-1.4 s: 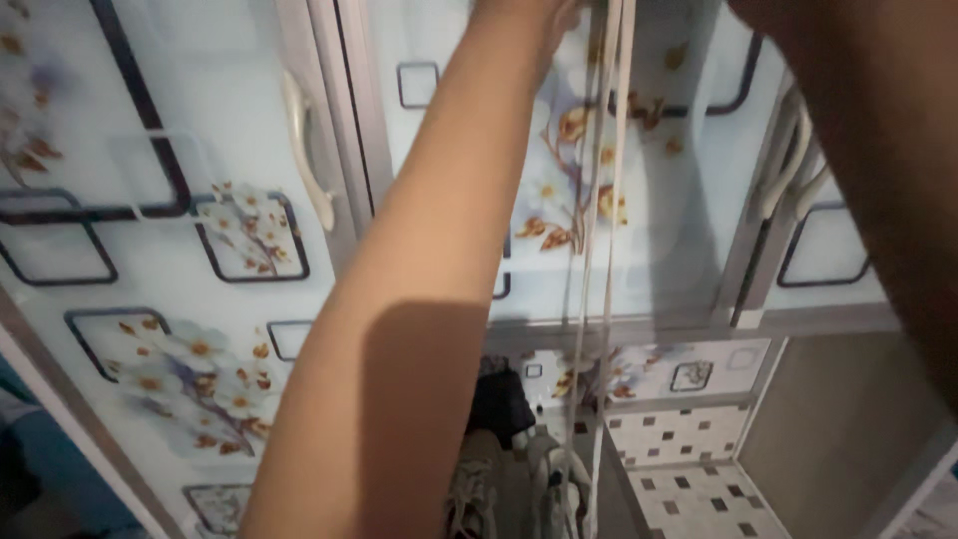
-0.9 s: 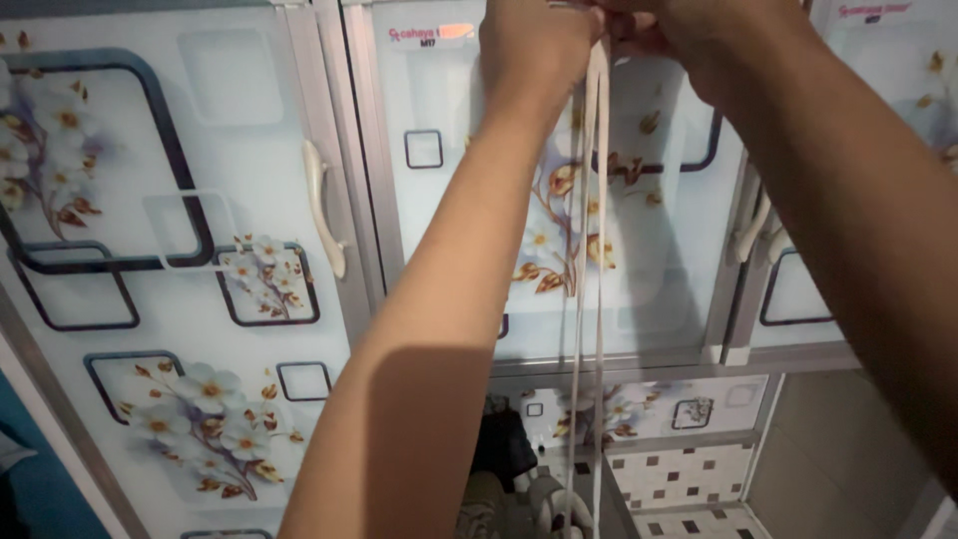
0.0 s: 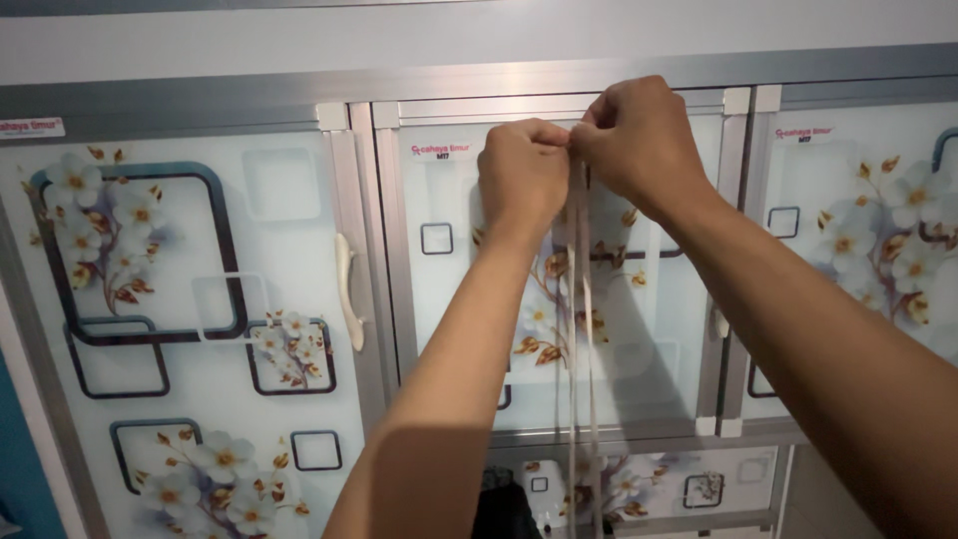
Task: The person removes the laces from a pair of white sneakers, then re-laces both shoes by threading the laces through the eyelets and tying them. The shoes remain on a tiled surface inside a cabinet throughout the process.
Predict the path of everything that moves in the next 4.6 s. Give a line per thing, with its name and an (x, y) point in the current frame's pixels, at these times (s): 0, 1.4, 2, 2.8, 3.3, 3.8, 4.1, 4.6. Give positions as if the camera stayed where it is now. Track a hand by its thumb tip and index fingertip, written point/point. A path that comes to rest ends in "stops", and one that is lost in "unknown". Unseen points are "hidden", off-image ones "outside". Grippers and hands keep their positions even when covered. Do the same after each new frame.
white shoelace: (581, 344) outside outside outside outside outside stops
left hand: (567, 138)/(566, 142) outside outside outside outside outside outside outside
right hand: (585, 132)/(592, 139) outside outside outside outside outside outside outside

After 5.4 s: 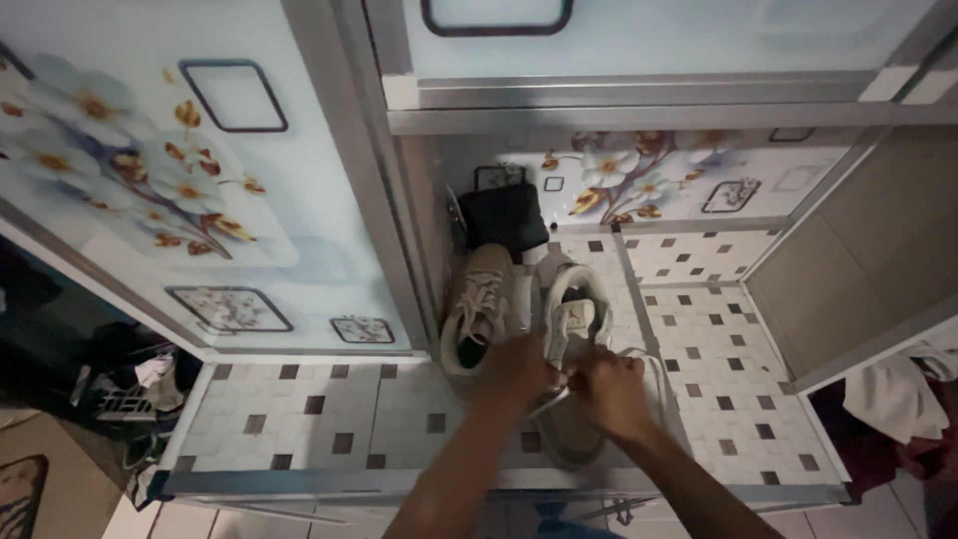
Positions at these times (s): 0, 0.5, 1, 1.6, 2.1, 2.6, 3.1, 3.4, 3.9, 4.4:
left hand: (559, 378)/(539, 359) (549, 365)/(538, 361) (556, 372)/(536, 362) (544, 372)/(531, 361) (543, 373)/(532, 361) (543, 362)/(530, 358) (554, 364)/(534, 359) (544, 360)/(527, 352) (541, 362)/(528, 356) (549, 360)/(540, 355)
right hand: (574, 382)/(568, 374) (567, 384)/(564, 377) (571, 388)/(563, 382) (570, 385)/(564, 373) (569, 378)/(560, 373) (563, 381)/(554, 373) (566, 376)/(556, 373) (569, 379)/(558, 373) (568, 377)/(561, 373) (583, 372)/(559, 350)

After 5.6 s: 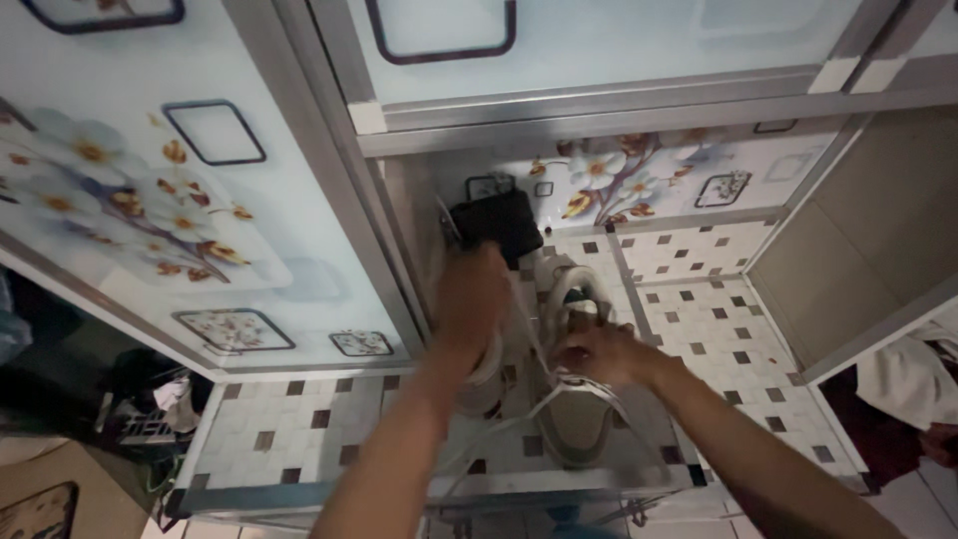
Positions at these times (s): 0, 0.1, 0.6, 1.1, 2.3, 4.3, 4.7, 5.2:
white shoelace: (557, 382) (561, 386) (565, 377) (569, 347) (557, 370) (558, 359) (566, 370) (584, 339)
left hand: (501, 271)/(494, 272) (524, 271)/(517, 272) (557, 340)/(526, 305) (560, 394)/(525, 332) (562, 392)/(541, 358) (559, 404)/(540, 366) (572, 354)/(560, 343) (552, 329)/(580, 313)
right hand: (565, 366)/(557, 355) (551, 358)/(558, 338) (556, 345)/(551, 332) (558, 206)/(543, 231) (546, 303)/(540, 308) (540, 309)/(545, 311) (571, 371)/(556, 353) (667, 307)/(652, 299)

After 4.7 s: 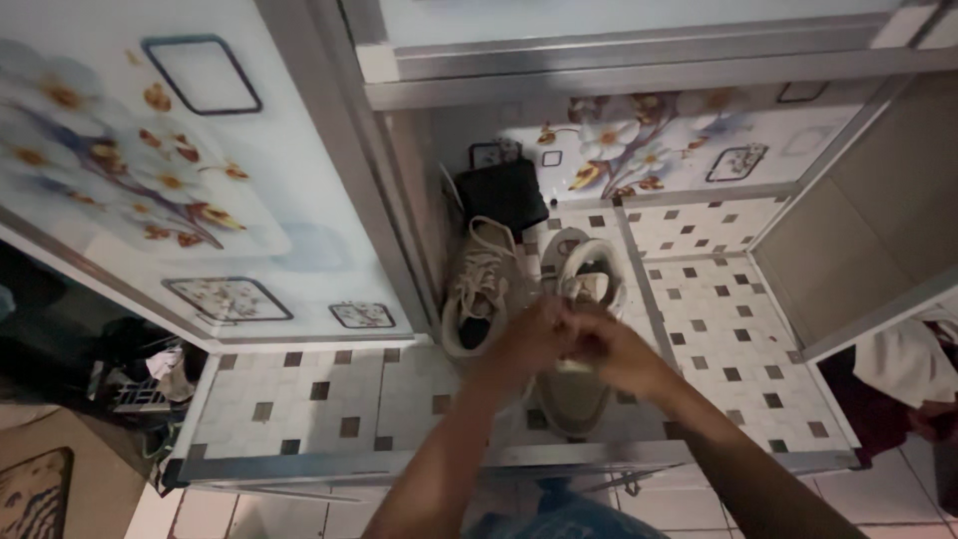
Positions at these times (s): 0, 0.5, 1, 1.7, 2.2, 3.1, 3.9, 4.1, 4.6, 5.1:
white shoelace: (570, 344) (592, 313) (560, 319) (565, 330) (573, 334) (590, 350) stops
left hand: (577, 328)/(565, 317) (567, 302)/(596, 285) (547, 290)/(542, 295) (468, 314)/(451, 309) (518, 291)/(525, 285) (585, 347)/(583, 348) (590, 351)/(596, 352) (589, 351)/(594, 353) (587, 346)/(585, 344) (589, 354)/(594, 348)
right hand: (575, 345)/(561, 328) (675, 282)/(660, 274) (551, 317)/(551, 267) (621, 288)/(608, 299) (607, 337)/(624, 325) (595, 334)/(613, 348) (615, 341)/(610, 349) (613, 341)/(608, 349) (609, 341)/(604, 350) (604, 338)/(603, 344)

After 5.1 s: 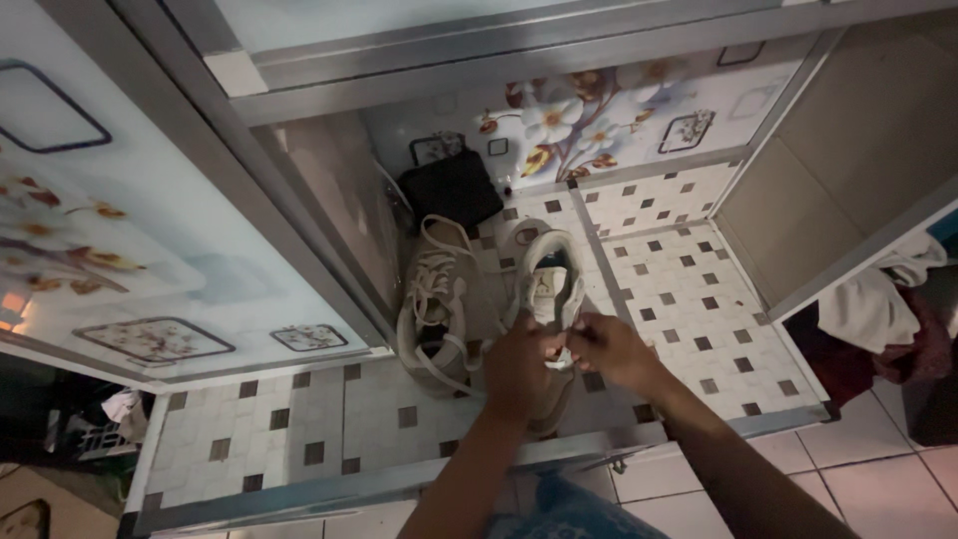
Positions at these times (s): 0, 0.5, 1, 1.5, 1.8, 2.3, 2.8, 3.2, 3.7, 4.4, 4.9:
white shoelace: (560, 355) (563, 357) (563, 356) (562, 361) (564, 359) (563, 360) (564, 360) (566, 358) (568, 345) (576, 340) (574, 338)
left hand: (554, 355)/(559, 348) (550, 349)/(559, 346) (558, 348)/(559, 347) (560, 349)/(559, 350) (555, 345)/(562, 349) (556, 354)/(558, 354) (564, 370)/(558, 358) (562, 356)/(559, 352) (559, 337)/(567, 335) (564, 343)/(567, 339) (564, 330)/(562, 314)
right hand: (569, 335)/(570, 341) (576, 339)/(572, 342) (572, 338)/(573, 347) (580, 354)/(567, 331) (584, 357)/(568, 343) (587, 361)/(564, 349) (585, 360)/(567, 352) (581, 355)/(568, 348) (590, 341)/(559, 296) (588, 334)/(569, 304) (605, 301)/(583, 294)

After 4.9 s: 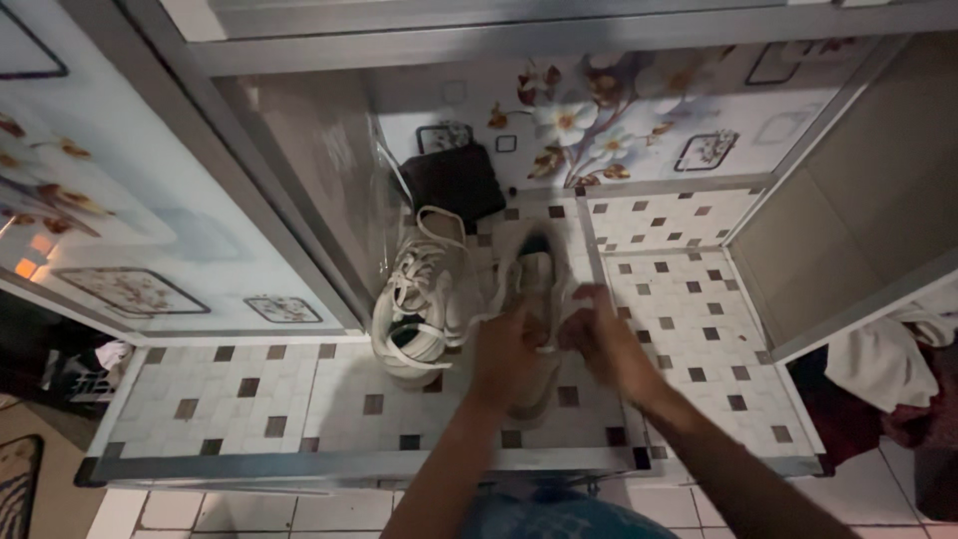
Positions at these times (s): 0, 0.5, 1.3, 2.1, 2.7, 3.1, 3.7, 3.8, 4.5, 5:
white shoelace: (551, 344) (551, 341) (591, 329) (554, 355) (606, 323) (608, 326) (580, 339) (580, 335) (578, 340) (518, 340)
left hand: (541, 335)/(541, 319) (556, 345)/(548, 302) (555, 366)/(548, 339) (561, 367)/(530, 311) (553, 369)/(520, 311) (554, 366)/(515, 293) (553, 367)/(515, 289) (552, 367)/(516, 291) (545, 365)/(491, 294) (535, 369)/(481, 315)
right hand: (588, 310)/(566, 300) (565, 340)/(565, 334) (713, 267)/(711, 263) (556, 361)/(562, 357) (751, 272)/(742, 275) (743, 277)/(757, 264) (638, 336)/(622, 326) (656, 322)/(643, 313) (642, 336)/(627, 316) (546, 360)/(526, 336)

